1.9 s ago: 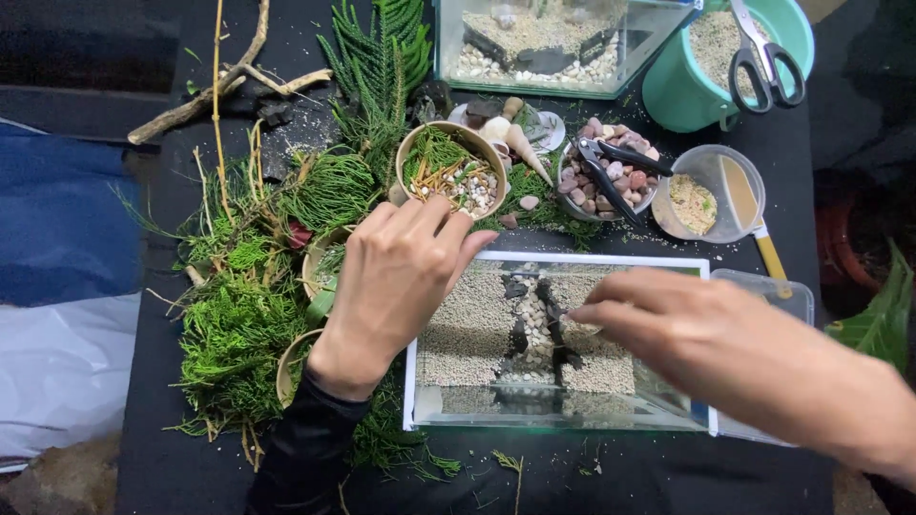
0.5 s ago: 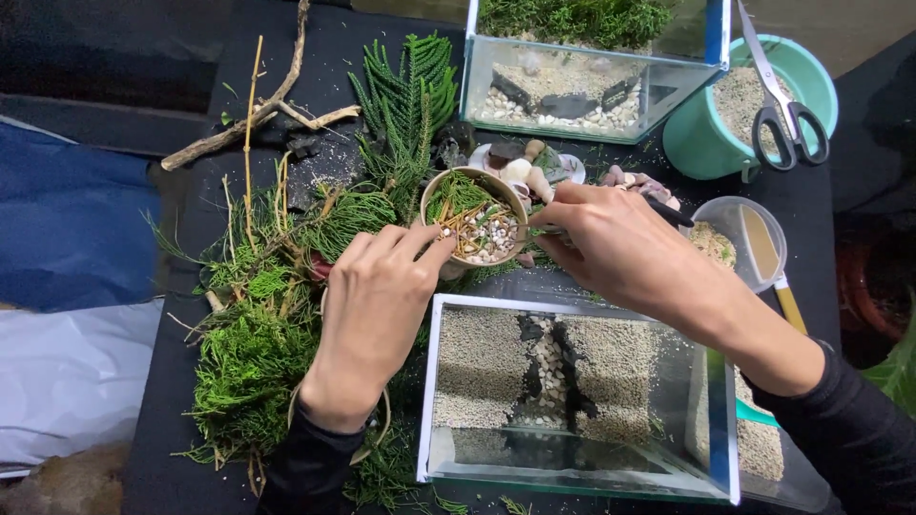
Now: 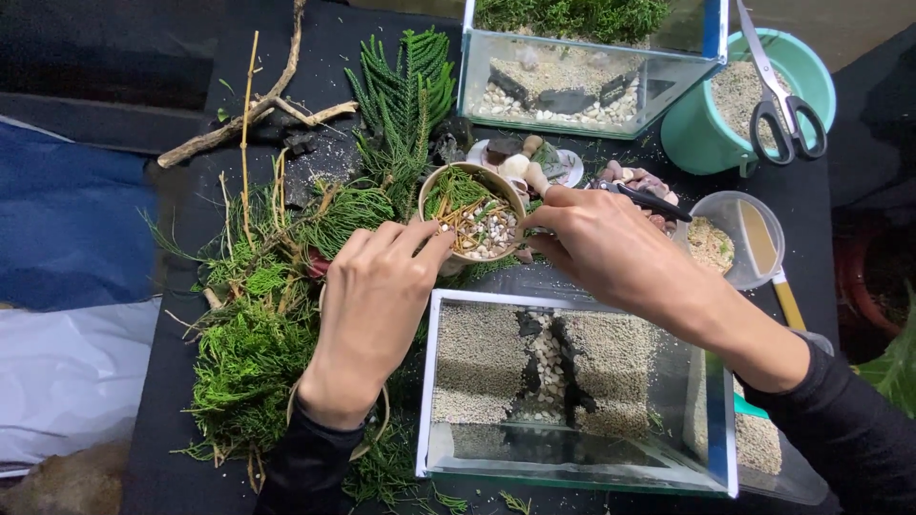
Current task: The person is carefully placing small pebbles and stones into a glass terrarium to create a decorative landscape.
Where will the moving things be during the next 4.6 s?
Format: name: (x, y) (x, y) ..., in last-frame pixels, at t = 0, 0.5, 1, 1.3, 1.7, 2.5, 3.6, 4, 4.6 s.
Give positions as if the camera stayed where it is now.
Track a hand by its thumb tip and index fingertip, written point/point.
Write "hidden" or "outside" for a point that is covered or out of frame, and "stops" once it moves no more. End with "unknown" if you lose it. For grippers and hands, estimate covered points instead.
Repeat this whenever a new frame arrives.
metal tweezers: (527, 235) (604, 266) hidden hidden hidden hidden (498, 243) (493, 237) (535, 243)
left hand: (417, 277)/(448, 231) (428, 266)/(452, 225) (525, 288)/(506, 260) (520, 288)/(501, 266) (520, 288)/(500, 263) (522, 290)/(501, 265) (431, 264)/(446, 251) (427, 265)/(448, 251) (422, 260)/(448, 243)
right hand: (531, 244)/(522, 229) (623, 287)/(604, 248) (601, 385)/(604, 380) (631, 388)/(604, 384) (619, 388)/(592, 382) (604, 391)/(586, 391) (513, 246)/(509, 239) (517, 241)/(509, 239) (552, 244)/(539, 238)

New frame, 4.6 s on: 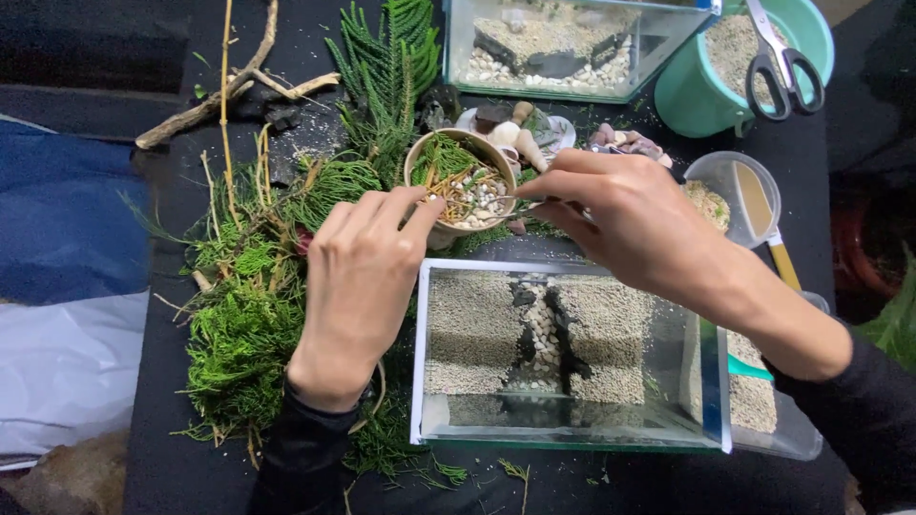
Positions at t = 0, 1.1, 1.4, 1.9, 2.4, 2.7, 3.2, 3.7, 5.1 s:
metal tweezers: (524, 207) hidden hidden hidden (576, 209) (515, 186) (508, 181) (488, 189) (500, 184)
left hand: (409, 230)/(435, 211) (509, 252)/(484, 221) (506, 252)/(482, 221) (506, 252)/(482, 220) (413, 237)/(436, 196) (413, 247)/(437, 202) (413, 253)/(437, 207) (409, 253)/(434, 204) (404, 256)/(432, 208)
right hand: (541, 207)/(527, 201) (636, 365)/(587, 357) (624, 365)/(585, 365) (629, 364)/(576, 360) (594, 214)/(569, 197) (566, 178)/(535, 171) (560, 171)/(519, 170) (503, 180)/(488, 169) (528, 172)/(503, 174)

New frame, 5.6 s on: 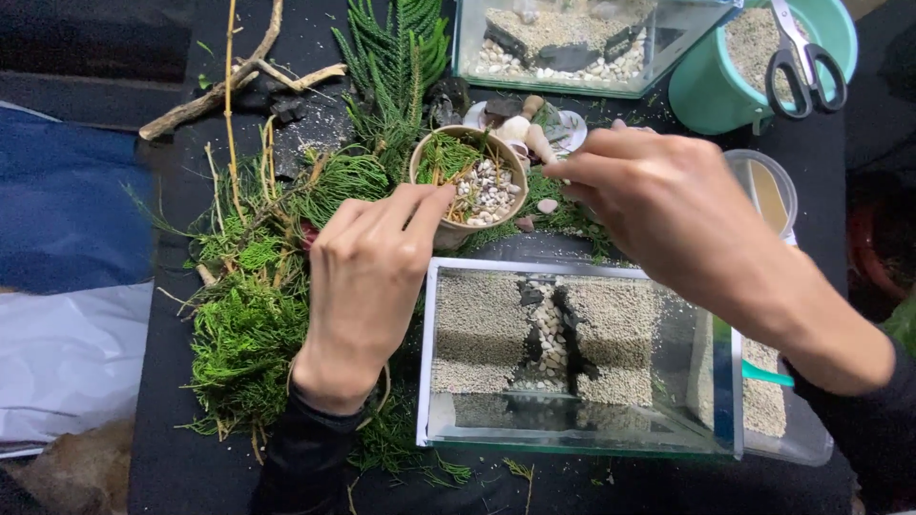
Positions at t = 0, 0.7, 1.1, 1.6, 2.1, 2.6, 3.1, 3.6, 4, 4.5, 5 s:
left hand: (420, 228)/(445, 185) (522, 255)/(494, 238) (514, 251)/(488, 242) stops
right hand: (581, 185)/(549, 173) (658, 359)/(609, 350) (637, 346)/(592, 333) (634, 347)/(596, 333) (604, 338)/(592, 339) (604, 334)/(590, 337) (611, 327)/(589, 338) (605, 332)/(581, 340) (604, 333)/(585, 341) (611, 321)/(597, 331) (609, 318)/(599, 331)

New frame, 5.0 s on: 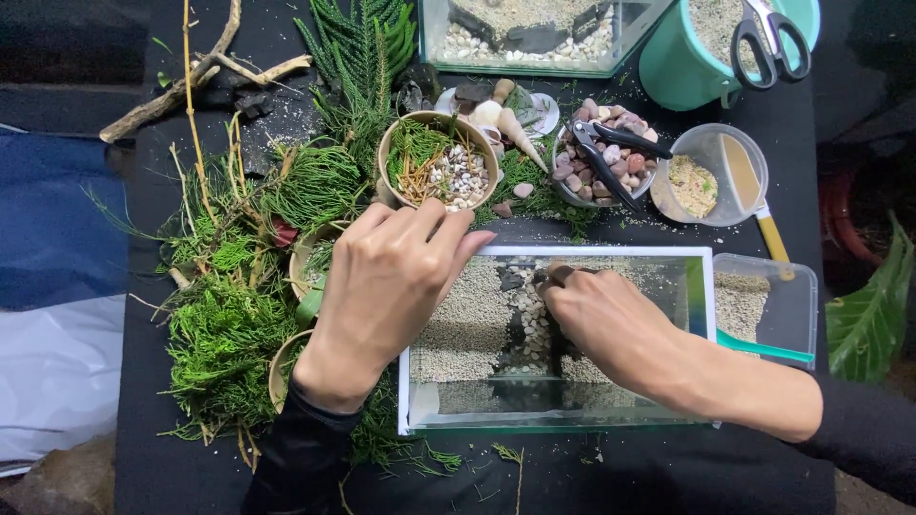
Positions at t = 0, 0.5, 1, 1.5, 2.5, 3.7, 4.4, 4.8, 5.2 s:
white-rimmed glass terrarium: (555, 339) (555, 339) (555, 339) (555, 339) (555, 339) (565, 348) (574, 350) (564, 348) (564, 348)
metal tweezers: hidden hidden hidden (571, 266) (563, 269) (712, 272) (734, 228) (538, 179) (502, 153)
left hand: (485, 237)/(460, 226) (485, 237)/(459, 228) (484, 236)/(458, 227) (485, 238)/(459, 229) (463, 221)/(444, 214) (474, 270)/(414, 312) (506, 287)/(464, 292) (427, 234)/(412, 209) (420, 237)/(412, 197)
right hand: (588, 298)/(578, 312) (591, 302)/(562, 296) (603, 301)/(569, 299) (614, 288)/(560, 261) (587, 307)/(575, 289) (688, 289)/(692, 242) (741, 239)/(713, 168) (545, 195)/(522, 160) (542, 141)/(524, 145)

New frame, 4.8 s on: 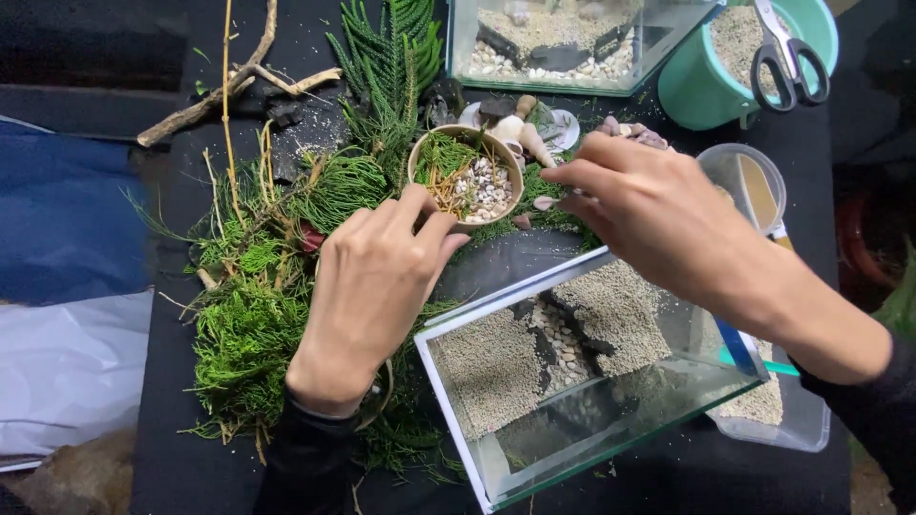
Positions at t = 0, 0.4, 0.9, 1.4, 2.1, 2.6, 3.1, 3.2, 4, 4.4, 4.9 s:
metal tweezers: (567, 193) (531, 167) (507, 169) (510, 179) (513, 182) (502, 171) (458, 174) (457, 174) (486, 173) (458, 178) (468, 165)
left hand: (455, 244)/(442, 219) (447, 246)/(442, 207) (448, 247)/(440, 212) (447, 249)/(441, 211) (447, 249)/(443, 211) (435, 241)/(432, 213) (401, 245)/(422, 204) (399, 244)/(422, 204) (419, 241)/(427, 204) (405, 240)/(425, 200) (437, 235)/(432, 201)
right hand: (573, 209)/(552, 175) (571, 157)/(553, 160) (538, 169)/(527, 172) (550, 158)/(534, 178) (545, 164)/(517, 185) (515, 179)/(500, 162) (461, 172)/(471, 178) (462, 171)/(469, 178) (494, 183)/(484, 164) (490, 158)/(466, 165) (503, 150)/(474, 157)

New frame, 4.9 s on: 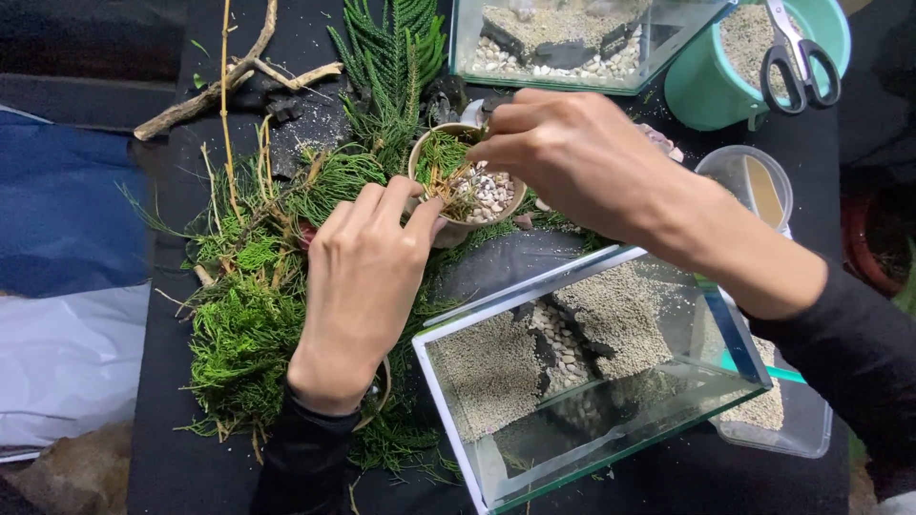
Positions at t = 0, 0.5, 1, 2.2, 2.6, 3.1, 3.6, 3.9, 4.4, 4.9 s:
metal tweezers: (469, 166) (627, 320) (562, 296) (566, 300) hidden hidden hidden hidden hidden hidden
left hand: (437, 237)/(433, 201) (477, 229)/(454, 225) (493, 240)/(469, 233) (499, 240)/(466, 243) (499, 239)/(467, 241) (495, 238)/(466, 239) stops
right hand: (505, 151)/(476, 158) (681, 332)/(630, 303) (610, 324)/(575, 304) (634, 326)/(598, 313) (597, 323)/(576, 309) (602, 321)/(571, 299) (600, 314)/(575, 301) (608, 317)/(576, 299) (609, 317)/(569, 293) (603, 318)/(563, 295)

